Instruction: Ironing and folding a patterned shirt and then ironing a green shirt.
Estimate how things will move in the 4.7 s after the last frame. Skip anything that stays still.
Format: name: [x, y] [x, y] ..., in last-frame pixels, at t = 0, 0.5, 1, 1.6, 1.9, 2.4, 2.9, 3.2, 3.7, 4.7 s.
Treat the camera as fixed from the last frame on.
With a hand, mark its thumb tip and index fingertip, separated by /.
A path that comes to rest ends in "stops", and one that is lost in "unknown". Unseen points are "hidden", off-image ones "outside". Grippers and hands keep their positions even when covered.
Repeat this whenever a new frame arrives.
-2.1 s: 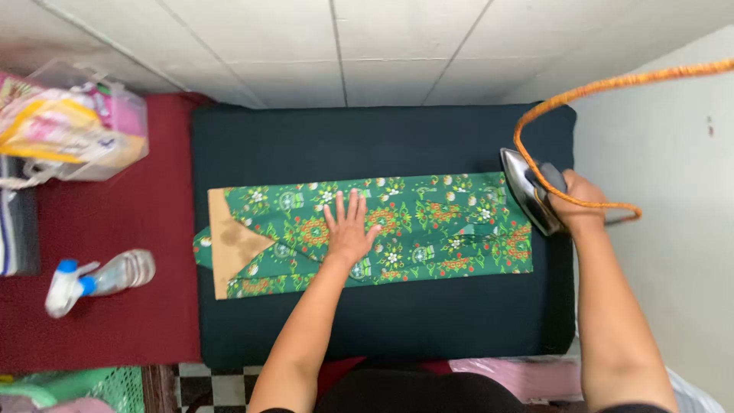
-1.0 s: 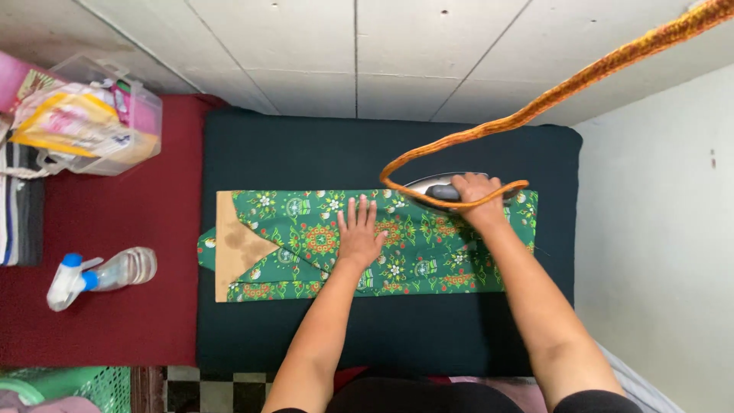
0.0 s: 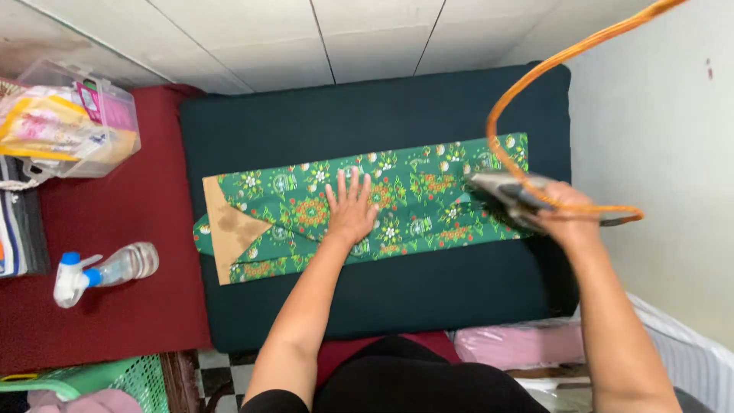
clothes iron with orange cord: [518, 200] [430, 258] [491, 245] [559, 257] [486, 220] [484, 198] [495, 196] [549, 179] [551, 144] [551, 144]
left hand: [377, 206]/[366, 175] [369, 250]/[374, 220] [368, 245]/[369, 217] [374, 241]/[370, 212] [382, 228]/[377, 200] [381, 228]/[378, 200] [380, 227]/[377, 199] [380, 226]/[376, 199] [382, 226]/[377, 198] [475, 194]/[480, 191]
right hand: [536, 207]/[542, 195] [439, 266]/[432, 258] [500, 252]/[491, 233] [566, 259]/[578, 253] [506, 223]/[513, 219] [492, 204]/[506, 197] [511, 194]/[521, 191] [559, 173]/[575, 175] [540, 168]/[546, 175] [479, 211]/[489, 193]

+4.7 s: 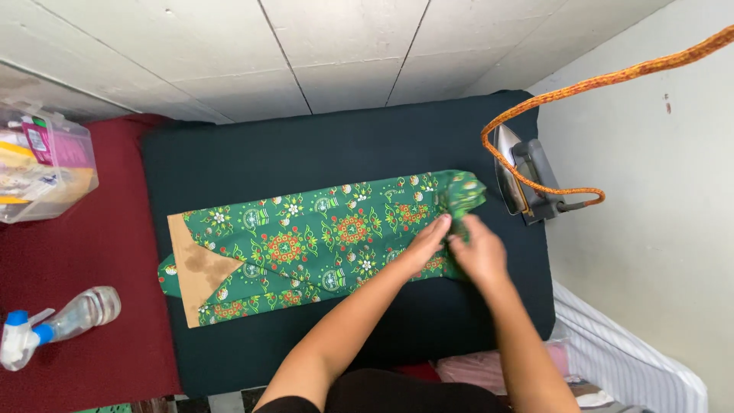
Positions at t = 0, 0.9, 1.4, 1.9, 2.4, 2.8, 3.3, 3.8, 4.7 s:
green patterned shirt: [338, 243] [315, 250] [314, 247] [307, 248] [222, 266] [240, 250] [249, 251] [258, 249] [252, 249]
left hand: [446, 219]/[451, 215] [397, 234]/[411, 235] [415, 222]/[425, 231] [411, 237]/[420, 255] [285, 256]/[307, 255] [169, 256]/[195, 254] [168, 266]/[190, 255] [175, 262]/[191, 255] [170, 265]/[160, 265]
right hand: [451, 236]/[460, 218] [439, 227]/[438, 206] [410, 295]/[403, 294] [325, 218]/[324, 197] [328, 239]/[313, 219] [283, 347]/[276, 335] [294, 353]/[287, 339] [296, 354]/[288, 339] [305, 329]/[297, 318]

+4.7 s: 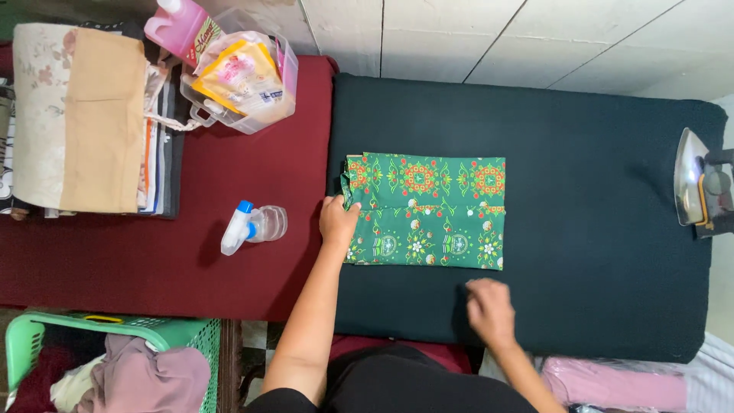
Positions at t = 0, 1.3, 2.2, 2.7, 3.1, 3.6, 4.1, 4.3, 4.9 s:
green patterned shirt: [424, 210] [469, 244] [476, 236] [475, 239] [475, 239] [481, 237] [481, 242] [477, 239] [469, 238]
left hand: [358, 205]/[346, 202] [406, 228]/[397, 225] [403, 195]/[404, 180] [403, 189]/[405, 171] [404, 182]/[408, 170] [424, 177]/[427, 164] [409, 238]/[402, 228] [410, 270]/[395, 263] [401, 275]/[392, 269]
right hand: [475, 296]/[471, 284] [543, 256]/[551, 253] [436, 212]/[431, 200] [434, 220]/[430, 207] [435, 222]/[431, 209] [438, 227]/[431, 215] [487, 268]/[483, 257] [492, 287]/[490, 275] [543, 297]/[554, 292]

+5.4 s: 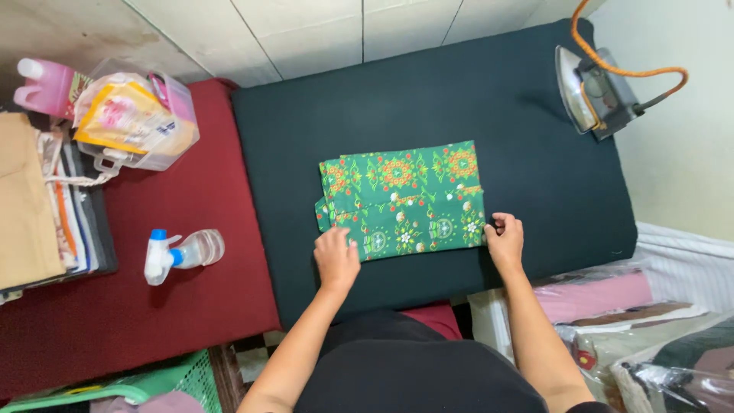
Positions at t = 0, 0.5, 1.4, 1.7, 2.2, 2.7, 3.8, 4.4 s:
clothes iron with orange cord: [594, 94] [594, 94] [451, 160] [401, 173] [377, 171] [388, 164] [374, 168] [471, 185]
left hand: [355, 246]/[345, 232] [379, 218]/[359, 197] [370, 214]/[341, 206] [369, 215]/[342, 204] [366, 214]/[340, 203] [367, 213]/[340, 201] [365, 214]/[339, 202] [347, 233]/[343, 207]
right hand: [486, 226]/[495, 216] [587, 113]/[597, 95] [467, 147]/[461, 130] [399, 169]/[398, 157] [373, 164]/[369, 154] [387, 156]/[385, 141] [370, 160]/[372, 147] [484, 192]/[482, 179]

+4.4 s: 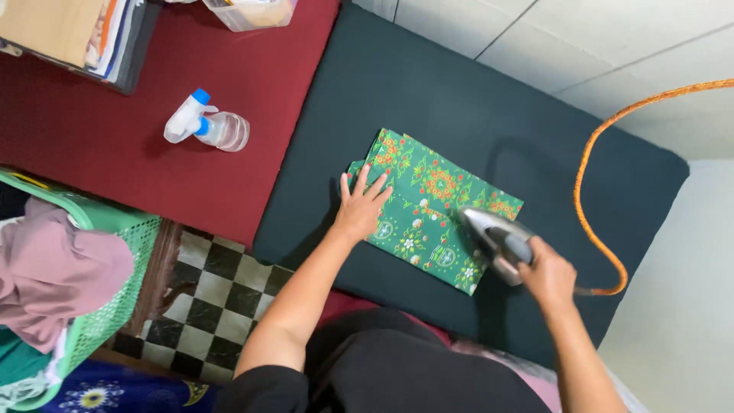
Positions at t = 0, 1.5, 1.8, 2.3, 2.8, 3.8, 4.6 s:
clothes iron with orange cord: [501, 244] [425, 265] [459, 284] [362, 243] [396, 220] [417, 185] [423, 169]
left hand: [375, 209]/[388, 184] [364, 203]/[385, 197] [364, 202]/[385, 198] [354, 178]/[376, 169] [348, 234]/[351, 218] [380, 214]/[380, 195] [383, 204]/[380, 184]
right hand: [520, 261]/[527, 249] [433, 280]/[431, 265] [464, 298]/[471, 282] [371, 250]/[369, 240] [416, 220]/[425, 212] [437, 195]/[445, 184] [436, 183]/[452, 174]

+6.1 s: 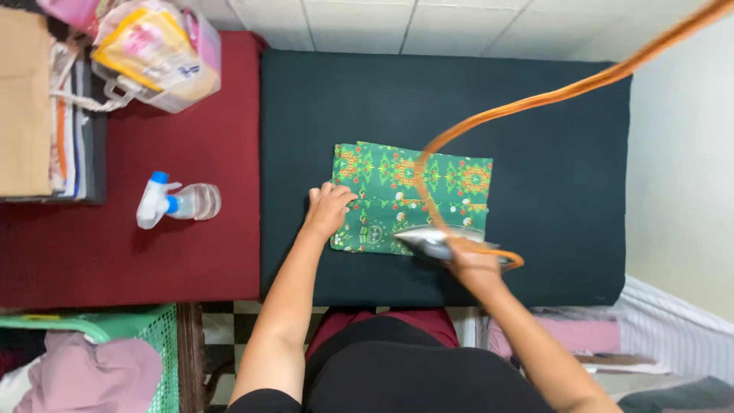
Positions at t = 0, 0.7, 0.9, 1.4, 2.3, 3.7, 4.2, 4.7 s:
clothes iron with orange cord: [442, 244] [577, 239] [579, 228] stops
green patterned shirt: [411, 201] [411, 201] [411, 201] [413, 205] [427, 144] [414, 209] [415, 210] [414, 216]
brown cardboard folding board: hidden hidden hidden hidden [331, 90] [415, 126] [414, 124] [392, 120]
left hand: [346, 211]/[356, 199] [355, 218]/[363, 201] [367, 223]/[371, 205] [369, 220]/[367, 211] [392, 121]/[408, 128] [346, 157]/[350, 155] [350, 160]/[349, 158] [345, 152]/[339, 135]
right hand: [452, 258]/[445, 237] [553, 238]/[564, 217] [489, 218]/[497, 204] [478, 209]/[479, 197] [472, 208]/[465, 195] [486, 246]/[494, 232] [489, 255]/[492, 245] [490, 255]/[492, 247]

